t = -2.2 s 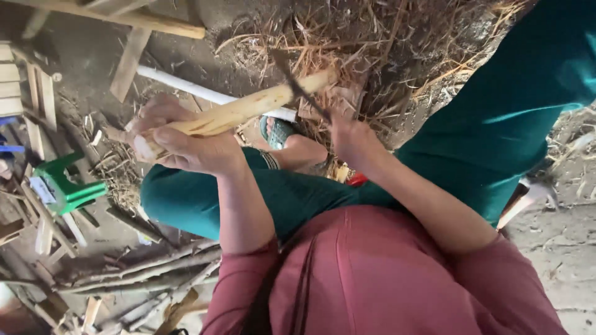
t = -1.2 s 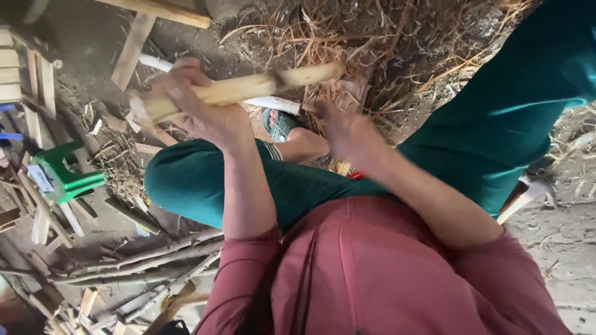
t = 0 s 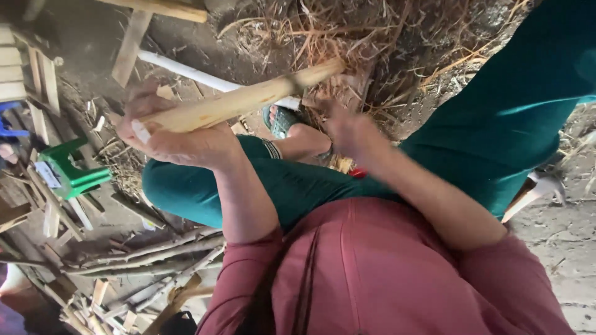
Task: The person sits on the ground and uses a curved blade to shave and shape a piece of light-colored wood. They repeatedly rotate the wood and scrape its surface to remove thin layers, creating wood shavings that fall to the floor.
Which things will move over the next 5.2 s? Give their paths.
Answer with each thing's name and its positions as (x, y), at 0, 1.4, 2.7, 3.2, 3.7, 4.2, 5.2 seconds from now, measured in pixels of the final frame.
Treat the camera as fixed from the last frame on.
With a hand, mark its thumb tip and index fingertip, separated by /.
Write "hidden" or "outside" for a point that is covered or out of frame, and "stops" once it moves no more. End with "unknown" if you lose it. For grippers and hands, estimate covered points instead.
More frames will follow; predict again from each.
light wooden stick: (233, 102) (167, 128) (175, 133) (172, 144) (169, 135) (221, 105) (160, 126)
long-handled curved blade: (317, 110) (303, 117) (319, 104) (320, 102) (380, 65) (351, 86) (379, 56)
left hand: (149, 149)/(154, 113) (40, 187)/(54, 166) (124, 137)/(146, 135) (129, 156)/(137, 136) (63, 185)/(81, 158) (218, 93)/(217, 86) (86, 146)/(69, 138)
right hand: (333, 125)/(333, 121) (333, 126)/(336, 102) (320, 131)/(329, 102) (337, 124)/(332, 96) (382, 77)/(383, 66) (353, 96)/(353, 86) (374, 69)/(368, 62)

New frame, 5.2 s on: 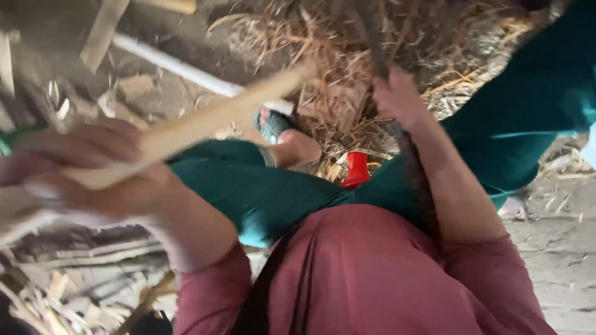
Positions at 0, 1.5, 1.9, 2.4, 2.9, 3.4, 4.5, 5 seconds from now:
light wooden stick: (154, 147) (120, 130) (127, 134) (101, 151) (141, 103) (180, 125) (150, 107) (159, 104)
long-handled curved blade: (384, 79) (288, 82) (288, 93) stops
pile of wood shavings: (391, 51) (391, 51) outside outside outside outside stops
left hand: (65, 172)/(44, 164) (135, 145)/(110, 148) (136, 158)/(106, 157) (128, 160)/(88, 154) (170, 120)/(135, 114) (175, 131)/(164, 124) (166, 94)/(162, 96) (184, 109)/(160, 100)
right hand: (372, 86)/(366, 78) (306, 98)/(303, 86) (414, 113)/(402, 114) (276, 18)/outside outside outside unknown

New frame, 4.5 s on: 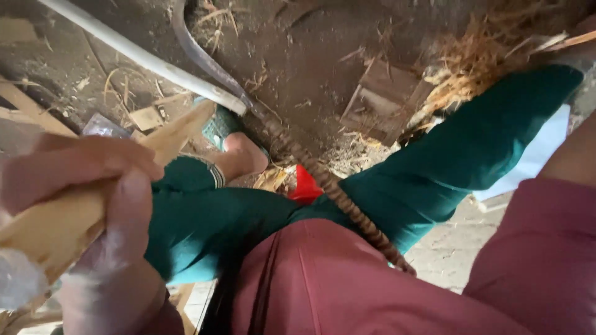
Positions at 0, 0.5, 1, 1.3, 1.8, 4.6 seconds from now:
light wooden stick: (112, 186) (129, 181) (137, 171) (89, 192) (87, 247) (119, 179)
short flat wood slat: hidden hidden (521, 48) (577, 68) stops
left hand: (142, 166)/(133, 166) (166, 184)/(135, 180) (183, 161)/(153, 162) (139, 182)/(99, 180) (147, 258)/(81, 251) (12, 219)/(32, 216)

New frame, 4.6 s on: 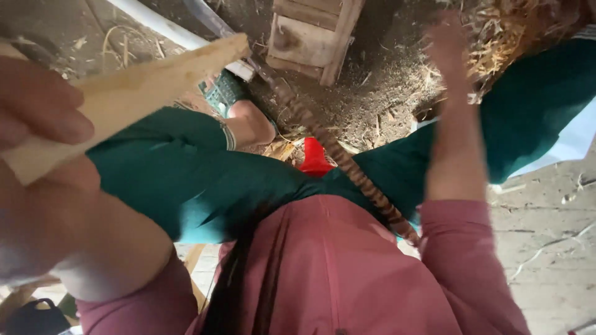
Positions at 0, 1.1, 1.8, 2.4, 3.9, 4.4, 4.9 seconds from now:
light wooden stick: (112, 104) outside (232, 128) (255, 159) (168, 131) (171, 159) (207, 159)
long-handled curved blade: (277, 88) (319, 182) (405, 198) (420, 282) outside (321, 228) (306, 320)
right hand: (434, 43)/(423, 39) (336, 184)/(330, 162) (366, 160)/(367, 125) (354, 167)/(359, 131) outside (322, 164)/(309, 136) (296, 190)/(294, 158)

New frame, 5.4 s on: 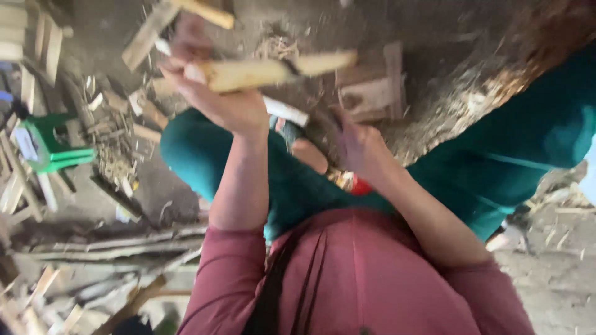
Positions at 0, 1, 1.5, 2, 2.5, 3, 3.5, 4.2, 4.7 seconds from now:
light wooden stick: (268, 72) (274, 53) (287, 61) (284, 50) (289, 72) (291, 72) (288, 73) (278, 67) (271, 70)
long-handled curved blade: (328, 119) (350, 97) (343, 111) (311, 131) (327, 124) (340, 116) (319, 143) (348, 105) (360, 103)
left hand: (183, 79)/(199, 67) (196, 43)/(195, 20) (206, 51)/(220, 50) (202, 69)/(196, 38) (252, 93)/(215, 66) (250, 96)/(221, 64) (254, 89)/(218, 75) (243, 48)/(201, 53) (256, 83)/(277, 61)
right hand: (337, 134)/(339, 110) (355, 116)/(357, 112) (348, 122)/(348, 102) (324, 142)/(311, 118) (332, 147)/(321, 123) (348, 138)/(349, 128) (329, 156)/(322, 127) (346, 118)/(348, 111) (360, 115)/(361, 108)

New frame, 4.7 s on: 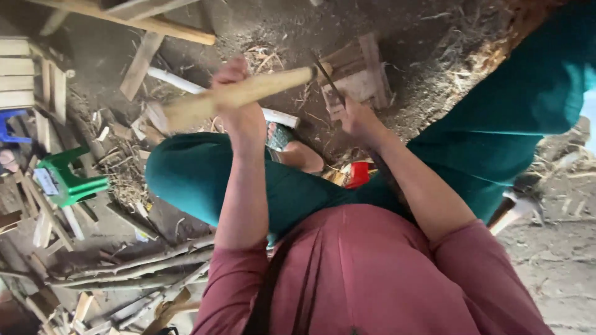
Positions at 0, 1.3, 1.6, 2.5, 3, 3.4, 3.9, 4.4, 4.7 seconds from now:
light wooden stick: (235, 95) (256, 162) (248, 171) (254, 170) (255, 168) (247, 182) (259, 192) (254, 180) (255, 180)
long-handled curved blade: (343, 102) (304, 192) (389, 101) (371, 115) (351, 114) (364, 108) (355, 116) (313, 164) (333, 150)
left hand: (220, 111)/(240, 84) (247, 203)/(251, 188) (239, 207)/(245, 194) (245, 202)/(257, 166) (246, 206)/(250, 168) (233, 215)/(239, 178) (298, 183)/(298, 149) (282, 180)/(285, 169) (287, 175)/(291, 164)
right hand: (343, 115)/(344, 107) (306, 178)/(295, 185) (379, 99)/(378, 108) (375, 121)/(365, 87) (351, 143)/(347, 130) (366, 109)/(354, 97) (358, 119)/(343, 100) (321, 162)/(313, 137) (344, 124)/(327, 139)

